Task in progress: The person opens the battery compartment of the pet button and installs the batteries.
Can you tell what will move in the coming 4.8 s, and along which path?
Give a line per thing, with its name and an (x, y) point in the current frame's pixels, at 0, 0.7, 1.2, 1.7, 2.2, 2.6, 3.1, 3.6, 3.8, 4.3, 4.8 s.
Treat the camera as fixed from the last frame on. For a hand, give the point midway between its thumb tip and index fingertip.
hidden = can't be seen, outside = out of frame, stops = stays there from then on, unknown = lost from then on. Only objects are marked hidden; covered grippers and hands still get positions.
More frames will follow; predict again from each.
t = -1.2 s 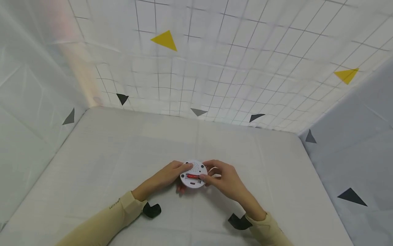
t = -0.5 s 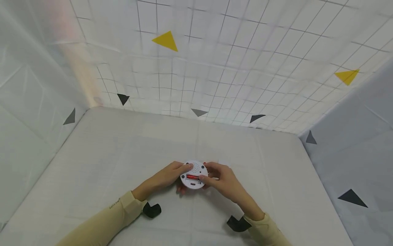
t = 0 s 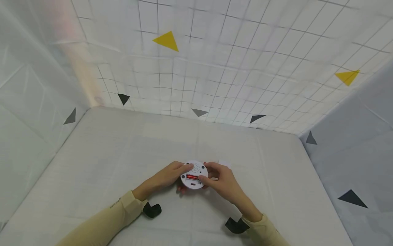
right hand: (203, 173) (209, 165) (210, 168) (206, 174) (208, 176) (210, 178) (211, 178) (212, 177) (212, 174) (213, 169) (212, 167)

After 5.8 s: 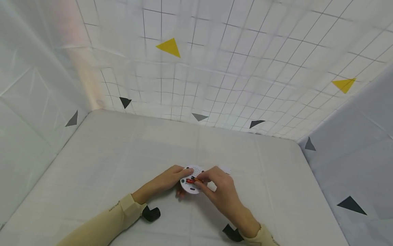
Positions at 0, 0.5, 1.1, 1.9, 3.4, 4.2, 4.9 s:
right hand: (201, 182) (197, 185) (196, 185) (192, 189) (190, 191) stops

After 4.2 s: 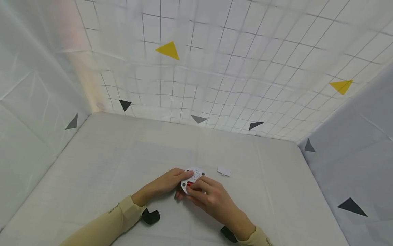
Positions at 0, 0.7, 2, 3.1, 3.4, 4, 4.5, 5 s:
right hand: (191, 194) (190, 194) (214, 162) (230, 157) (229, 164) (230, 172) (230, 174) (225, 174)

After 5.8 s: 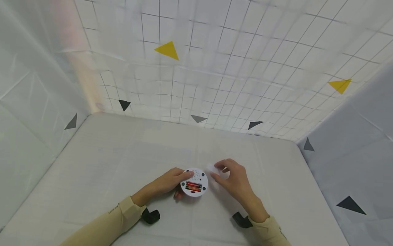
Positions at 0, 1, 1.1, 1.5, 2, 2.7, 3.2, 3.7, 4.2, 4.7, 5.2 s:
white battery compartment cover: (213, 169) (205, 174) (204, 175) (201, 178) (198, 181) (196, 184) (194, 186) stops
right hand: (217, 171) (209, 177) (209, 178) (206, 182) (203, 185) (200, 188) (199, 190) (198, 190) (198, 185) stops

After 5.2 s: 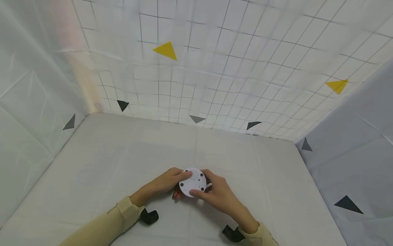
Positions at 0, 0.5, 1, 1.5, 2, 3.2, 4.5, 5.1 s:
round white pet button with pink top: (193, 182) (192, 183) (193, 183) (193, 182) (194, 182) (195, 181) (194, 173) (195, 172)
white battery compartment cover: (192, 187) (192, 187) (192, 187) (192, 187) (192, 187) (194, 187) (193, 179) hidden
left hand: (195, 181) (195, 182) (195, 181) (197, 178) (194, 178) (197, 178) (195, 168) (195, 167)
right hand: (196, 183) (197, 185) (200, 180) (204, 184) (205, 185) (203, 178) (203, 175) (204, 174)

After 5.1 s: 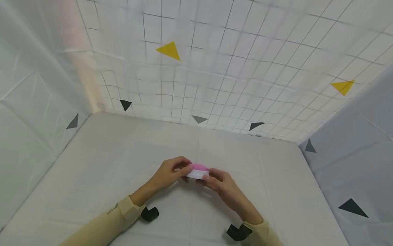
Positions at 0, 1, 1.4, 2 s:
left hand: (197, 168) (197, 174) stops

